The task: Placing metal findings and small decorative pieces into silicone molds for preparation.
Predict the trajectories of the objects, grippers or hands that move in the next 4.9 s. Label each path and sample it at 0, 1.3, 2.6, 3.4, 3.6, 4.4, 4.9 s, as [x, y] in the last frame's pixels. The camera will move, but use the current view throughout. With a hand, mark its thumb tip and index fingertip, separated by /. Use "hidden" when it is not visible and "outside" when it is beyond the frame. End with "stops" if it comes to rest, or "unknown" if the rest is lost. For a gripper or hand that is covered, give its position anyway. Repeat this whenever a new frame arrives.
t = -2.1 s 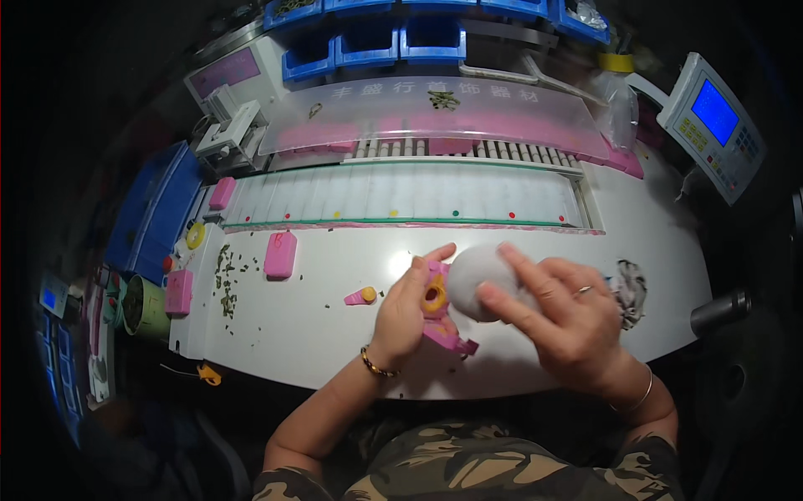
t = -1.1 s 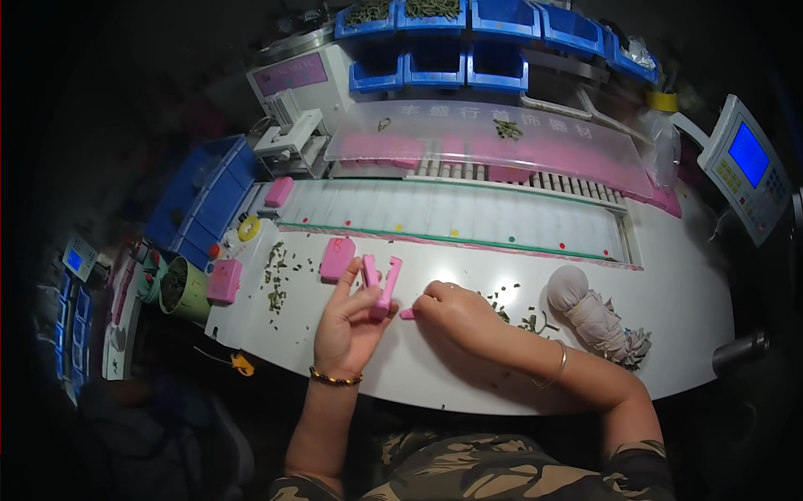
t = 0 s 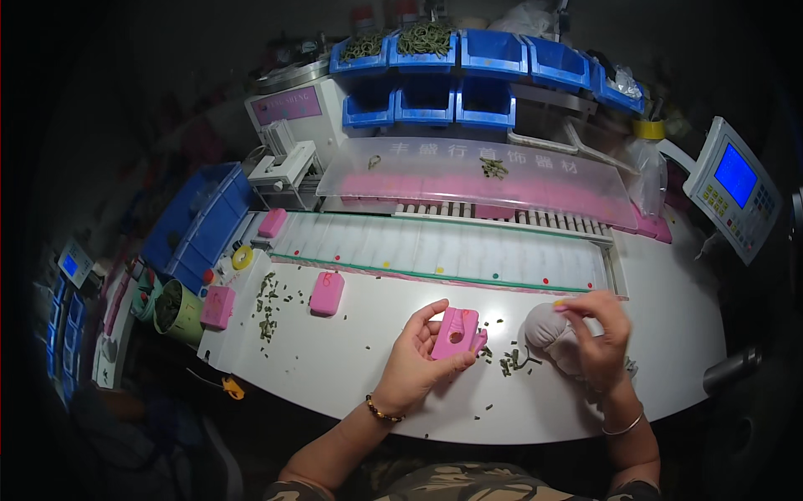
small pink silicone mold: [458, 336] [505, 354] [506, 357] [485, 357] [490, 359] [505, 370] [495, 354]
left hand: [474, 360]/[448, 307] [501, 379]/[509, 343] [493, 380]/[490, 352] [492, 358]/[480, 341] [462, 329]/[495, 348] [480, 369]/[491, 351] [471, 346]/[486, 343]
right hand: [566, 314]/[565, 307] [515, 375]/[515, 359] [511, 371]/[517, 367] [514, 348]/[513, 356] [514, 348]/[512, 343] [511, 373]/[515, 350] [523, 347]/[507, 331]

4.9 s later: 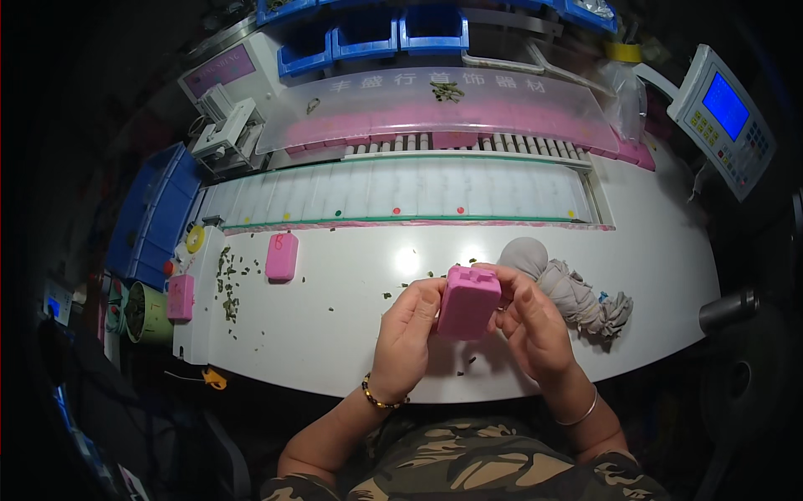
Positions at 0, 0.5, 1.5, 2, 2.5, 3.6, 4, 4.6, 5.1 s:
small pink silicone mold: [469, 302] [478, 337] [332, 160] stops
pink silicone mold with red marking: [281, 257] [281, 257] [281, 257] [281, 257] [281, 257] [281, 257] [282, 257] [468, 327] [487, 302]
large pink mold with yellow spot: hidden hidden [613, 146] [613, 146] [611, 148] [637, 264] stops
large pink silicone mold: hidden hidden [638, 153] [638, 153] [633, 154] [662, 269] stops
left hand: [440, 296]/[459, 289] [461, 369]/[466, 322] [310, 219]/[286, 193] [563, 187]/[565, 151] [596, 155]/[594, 137] [554, 247]/[554, 208] [300, 268]/[272, 242] [477, 360]/[483, 279] [489, 347]/[471, 305]
right hand: [501, 292]/[481, 274] [489, 352]/[484, 319] [641, 201]/[662, 194] [629, 159]/[648, 153] [636, 149]/[643, 148] [661, 266]/[668, 256] [580, 283]/[597, 241] [463, 354]/[473, 295] [520, 289]/[510, 259]

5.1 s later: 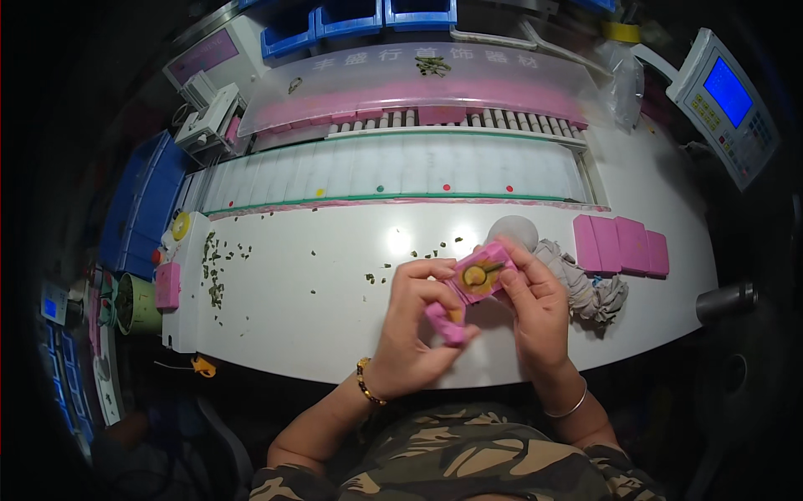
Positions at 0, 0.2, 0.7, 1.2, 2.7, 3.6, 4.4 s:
pink silicone mold with red marking: [470, 286] [470, 312] [432, 340] [438, 323] [440, 364] [451, 349] [452, 323]
thin green wax ring: [477, 274] [462, 289] [427, 322] [431, 317] [469, 293] [466, 300] [479, 280]
left hand: [474, 333]/[453, 289] [473, 331]/[457, 285] [434, 283]/[435, 291] [421, 274]/[426, 275] [463, 307]/[470, 314] [461, 319]/[463, 311] [469, 304]/[475, 281]
right hand: [507, 273]/[496, 241] [492, 294]/[477, 266] [449, 341]/[453, 290] [444, 325]/[448, 311] [483, 335]/[475, 322] [472, 330]/[482, 321] [500, 284]/[495, 290]

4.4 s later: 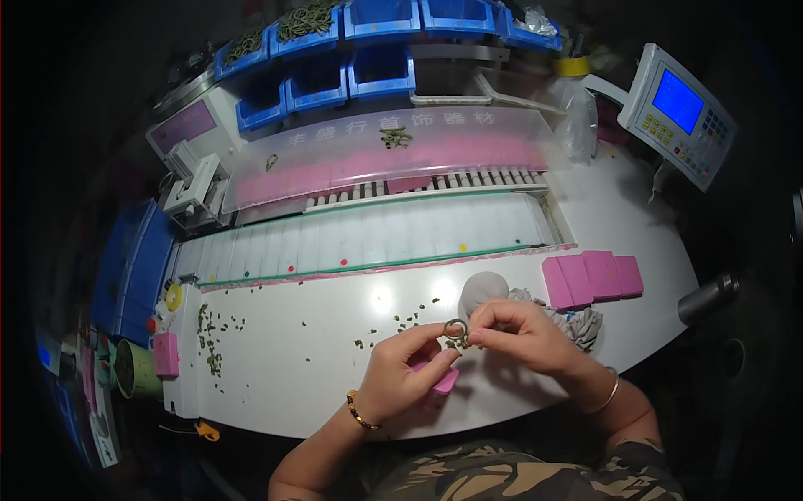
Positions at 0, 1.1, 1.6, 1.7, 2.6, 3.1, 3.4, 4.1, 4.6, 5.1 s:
gray cloth powder pouch: [527, 307] [527, 307] [527, 307] [527, 307] [514, 291] [481, 302] [455, 344] [456, 362] [530, 320] [530, 320]
pink silicone mold with red marking: [437, 374] [395, 370] [418, 346] [407, 351] [394, 353] [399, 356] [398, 361] [355, 337] [410, 339] [454, 346]
left hand: [450, 355]/[453, 334] [403, 315]/[417, 318] [413, 302]/[451, 297] [420, 297]/[458, 295] [385, 288]/[438, 314] [388, 301]/[430, 315] [373, 303]/[411, 307] [349, 331]/[349, 279] [373, 294]/[412, 298] [436, 344]/[448, 320]
right hand: [476, 335]/[473, 340] [536, 198]/[526, 188] [464, 358]/[441, 343] [460, 357]/[436, 341] [541, 313]/[513, 267] [504, 331]/[464, 306] [484, 350]/[440, 334] [494, 376]/[443, 360] [465, 380]/[448, 355] [471, 351]/[477, 338]

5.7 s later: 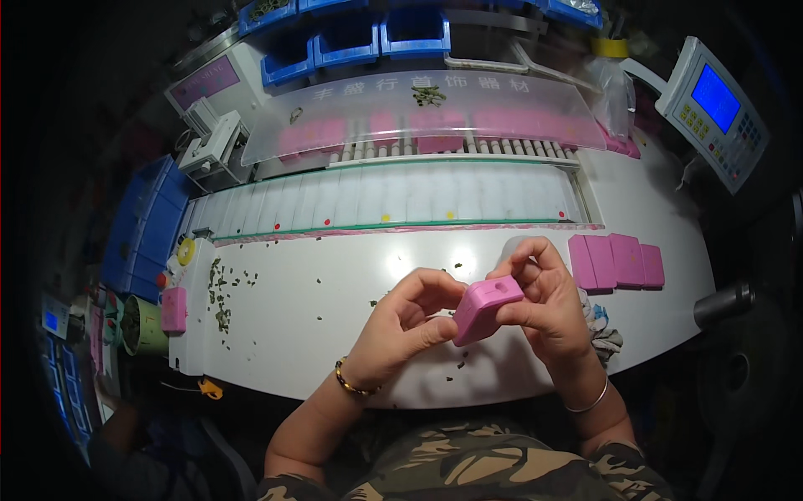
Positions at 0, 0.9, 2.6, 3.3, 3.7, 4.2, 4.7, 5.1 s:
gray cloth powder pouch: [580, 307] [580, 307] [580, 307] [550, 293] [570, 301] stops
pink silicone mold with red marking: [486, 309] [346, 177] [231, 199] stops
pink silicone mold with seam: [591, 262] [591, 262] [321, 287] [307, 288] stops
large pink mold with yellow spot: [626, 259] [626, 259] [372, 276] [360, 277] stops
large pink silicone mold: [651, 266] [651, 266] [440, 262] [450, 278] [495, 316] [472, 335] [469, 297] [472, 341]
wide green wax ring: hidden hidden hidden hidden hidden [468, 346] [478, 291] [474, 339]
left hand: [463, 332]/[458, 290] [357, 188]/[337, 178] [493, 333]/[484, 284] [447, 315]/[455, 233] [484, 371]/[496, 307] [481, 380]/[479, 291] [481, 338]/[434, 277] [452, 332]/[456, 301]
right hand: [493, 316]/[512, 261] [637, 251]/[653, 226] [474, 276]/[455, 262] [530, 329]/[529, 274] [469, 371]/[481, 278] [480, 369]/[473, 293] [506, 291]/[501, 249] [489, 325]/[463, 297]

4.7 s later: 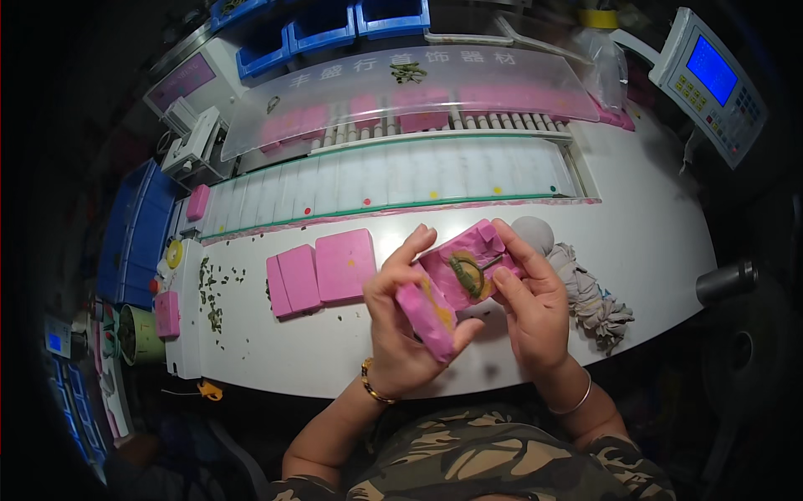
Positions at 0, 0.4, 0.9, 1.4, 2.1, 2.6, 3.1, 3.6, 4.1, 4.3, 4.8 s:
large pink silicone mold: [454, 284] [462, 331] [435, 330] [437, 334] [435, 333] [438, 331] [437, 330] [427, 327] [459, 366] stops
wide green wax ring: [468, 274] [465, 326] [438, 321] [439, 326] [441, 333] [439, 333] [442, 339] [442, 339] [462, 295] [450, 295] [450, 295]
left hand: [474, 325]/[418, 263] [441, 321]/[446, 286] [408, 270]/[447, 284] [428, 296]/[435, 294] [413, 287]/[425, 293] [404, 278]/[424, 276] [405, 277]/[423, 274] [395, 260]/[425, 272] [468, 310]/[465, 294] [464, 311]/[457, 307] [459, 309]/[456, 306]
right hand: [498, 274]/[490, 229] [481, 311]/[451, 283] [451, 347]/[439, 293] [442, 345]/[438, 323] [444, 347]/[447, 320] [458, 336]/[447, 312] [465, 344]/[454, 321] [466, 355]/[453, 338] [480, 295]/[481, 288] [481, 298]/[476, 290] [483, 313]/[486, 301]

